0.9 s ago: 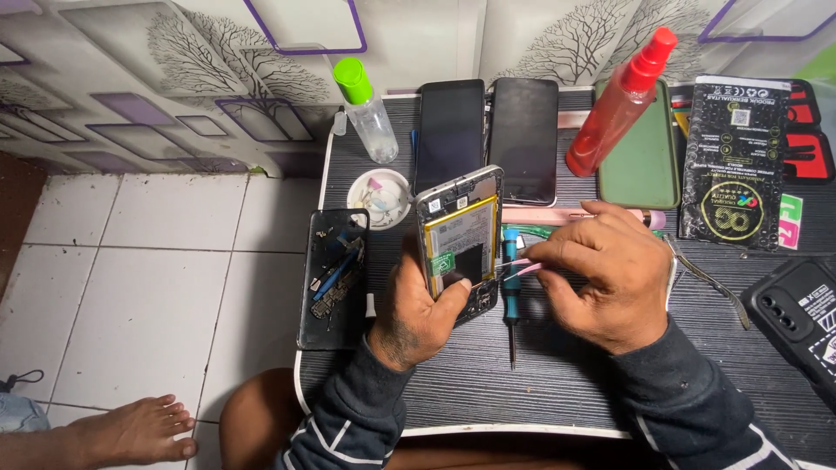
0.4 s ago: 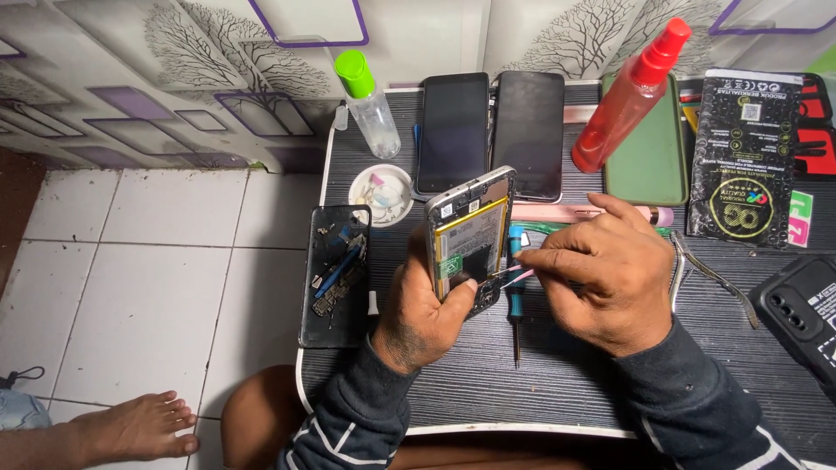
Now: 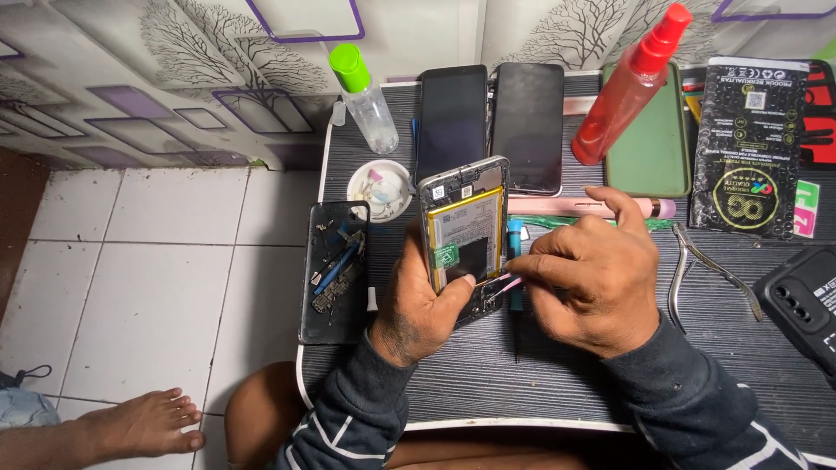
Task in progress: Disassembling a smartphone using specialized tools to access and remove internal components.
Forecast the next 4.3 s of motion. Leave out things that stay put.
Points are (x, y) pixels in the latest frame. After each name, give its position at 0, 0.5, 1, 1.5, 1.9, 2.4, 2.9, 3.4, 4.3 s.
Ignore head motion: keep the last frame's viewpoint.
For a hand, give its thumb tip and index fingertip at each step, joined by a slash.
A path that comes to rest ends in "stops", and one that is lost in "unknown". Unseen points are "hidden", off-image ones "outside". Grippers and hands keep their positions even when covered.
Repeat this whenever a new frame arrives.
opened smartphone with exposed battery: (466, 240) (468, 241) (468, 242) (460, 245) (453, 242) (453, 242) (448, 236) (435, 230) (439, 232)
pink tweezers: (512, 281) (507, 284) (507, 283) (509, 285) (513, 283) (521, 284) (558, 237) (559, 224) (551, 231)
left hand: (469, 277)/(455, 222) (469, 276)/(457, 219) (469, 277)/(456, 219) (467, 275)/(449, 203) (458, 268)/(440, 195) (457, 267)/(441, 199) (457, 260)/(430, 193) (449, 257)/(436, 221) (449, 257)/(438, 218)
right hand: (538, 267)/(510, 267) (534, 268)/(504, 267) (534, 266)/(506, 266) (533, 272)/(514, 271) (536, 271)/(514, 269) (526, 277)/(529, 277) (550, 232)/(558, 230) (562, 229)/(561, 205) (566, 253)/(548, 207)

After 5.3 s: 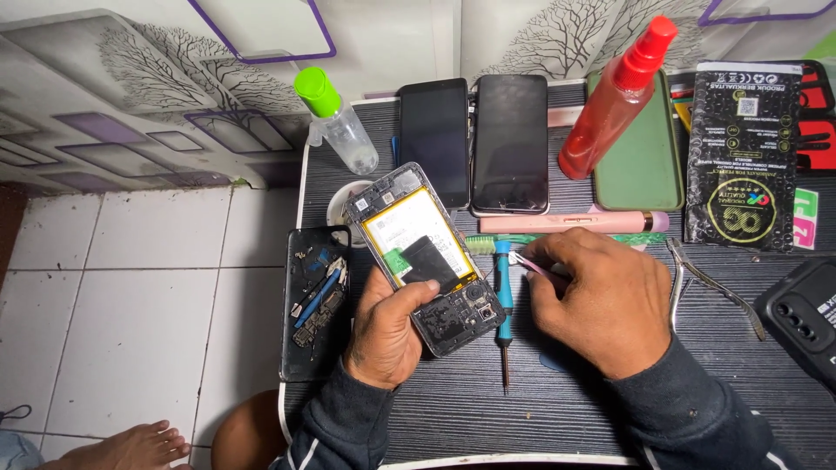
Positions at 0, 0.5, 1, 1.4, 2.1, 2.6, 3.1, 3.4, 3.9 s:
teal screwdriver: (504, 309) (504, 309) (500, 296) (526, 299) (589, 284) (577, 321) (568, 320) (564, 321) (561, 324)
left hand: (433, 284)/(423, 242) (429, 282)/(419, 236) (427, 280)/(417, 237) (427, 280)/(415, 236) (442, 293)/(432, 246) stops
right hand: (540, 278)/(535, 254) (519, 286)/(498, 267) (499, 292)/(495, 282) (520, 300)/(516, 289) (601, 281)/(679, 188) (569, 330)/(640, 305) (558, 327)/(621, 305) (556, 330)/(615, 308) (553, 331)/(608, 317)

